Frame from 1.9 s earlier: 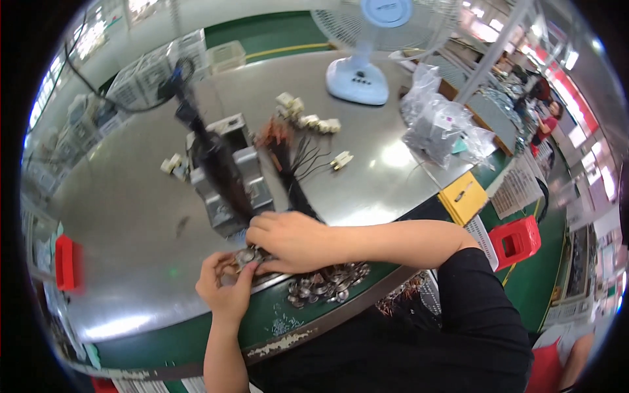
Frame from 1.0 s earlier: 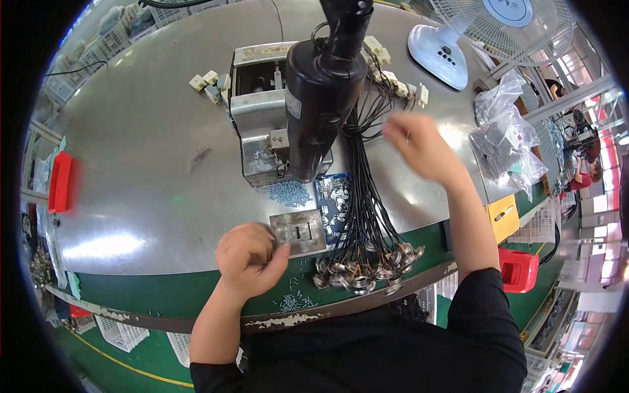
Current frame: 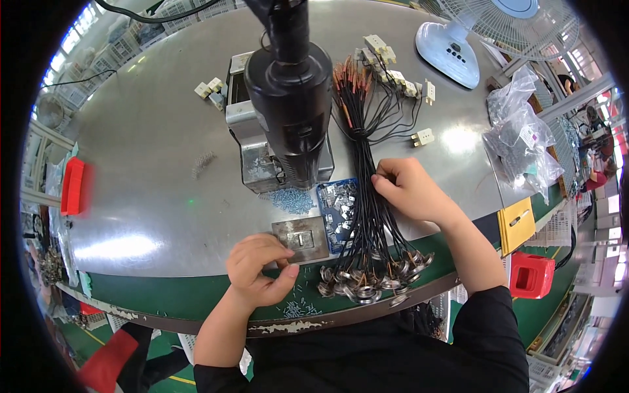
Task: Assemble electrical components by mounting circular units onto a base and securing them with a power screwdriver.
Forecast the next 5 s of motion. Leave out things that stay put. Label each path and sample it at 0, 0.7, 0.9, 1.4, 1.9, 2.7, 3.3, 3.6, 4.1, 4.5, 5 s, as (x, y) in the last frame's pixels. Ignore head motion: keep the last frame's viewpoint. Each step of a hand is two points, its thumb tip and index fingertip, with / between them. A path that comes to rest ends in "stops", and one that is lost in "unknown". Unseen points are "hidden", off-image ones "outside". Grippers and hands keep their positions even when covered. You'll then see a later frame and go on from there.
round metal unit with black lead: hidden (415, 239) (454, 233) (353, 250) (264, 231) (290, 230) (289, 255) (284, 241) (289, 238) (275, 209) (292, 238)
left hand: (296, 260)/(289, 253) (393, 315)/(405, 275) (394, 311)/(392, 280) (368, 291)/(357, 230) (261, 229)/(262, 232) (285, 230)/(301, 213) (305, 284)/(284, 250) (313, 261)/(277, 244) (290, 237)/(288, 224) (273, 205)/(267, 201) (276, 227)/(303, 240)
right hand: (374, 178)/(384, 186) (409, 220)/(398, 187) (443, 189)/(421, 164) (354, 213)/(344, 203) (303, 235)/(292, 224) (314, 229)/(307, 221) (308, 248)/(309, 239) (306, 231)/(309, 228) (306, 231)/(296, 221) (308, 223)/(285, 201) (323, 226)/(306, 220)

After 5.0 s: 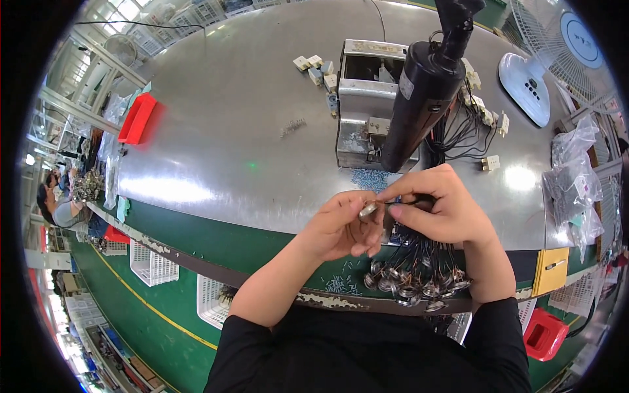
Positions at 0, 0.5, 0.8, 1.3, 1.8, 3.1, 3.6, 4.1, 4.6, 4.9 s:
round metal unit with black lead: (369, 209) (363, 191) (365, 191) (404, 216) (403, 209) (408, 216) (421, 223) (438, 194) (445, 192) (438, 212)
white base block with brass terminals: (301, 63) (301, 63) (301, 63) (301, 63) (286, 76) (278, 188) (370, 219) (374, 221) (367, 220) (367, 219)
left hand: (359, 195)/(378, 213) (368, 195)/(369, 185) (365, 194)/(372, 185) (284, 73)/(291, 52) (280, 83)/(285, 66) (257, 163)/(286, 181) (376, 221)/(356, 213) (385, 247)/(367, 214) (368, 233)/(373, 211) (349, 199)/(353, 183)
right hand: (398, 207)/(385, 197) (395, 211)/(370, 181) (397, 203)/(372, 173) (420, 208)/(414, 192) (424, 206)/(417, 195) (423, 200)/(427, 193) (422, 201)/(427, 191) (428, 192)/(431, 186) (429, 191)/(427, 183) (430, 211)/(421, 205)

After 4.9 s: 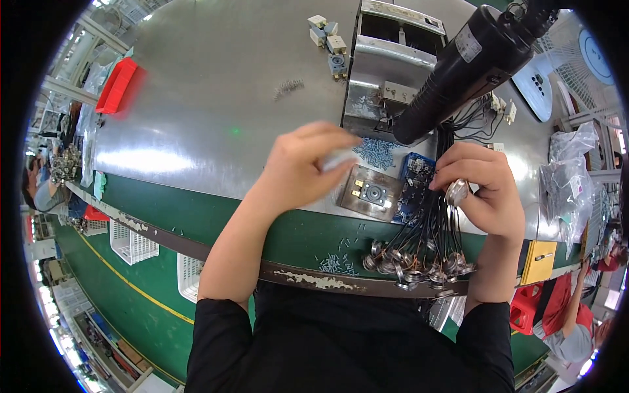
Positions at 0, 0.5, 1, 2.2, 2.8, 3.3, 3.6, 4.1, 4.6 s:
round metal unit with black lead: (456, 193) (434, 197) (438, 177) (415, 180) (385, 181) (374, 186) (375, 193) stops
left hand: (354, 170)/(359, 152) (344, 146)/(345, 142) (343, 147)/(356, 136) (371, 203)/(373, 187) (385, 198)/(391, 165) (369, 197)/(380, 174) (370, 205)/(382, 184) stops
right hand: (448, 190)/(438, 183) (450, 199)/(433, 189) (454, 195)/(446, 184) (435, 196)/(434, 182) (408, 187)/(404, 178) (403, 194)/(399, 182) (404, 201)/(397, 191) (406, 202)/(397, 191) (413, 196)/(407, 189)

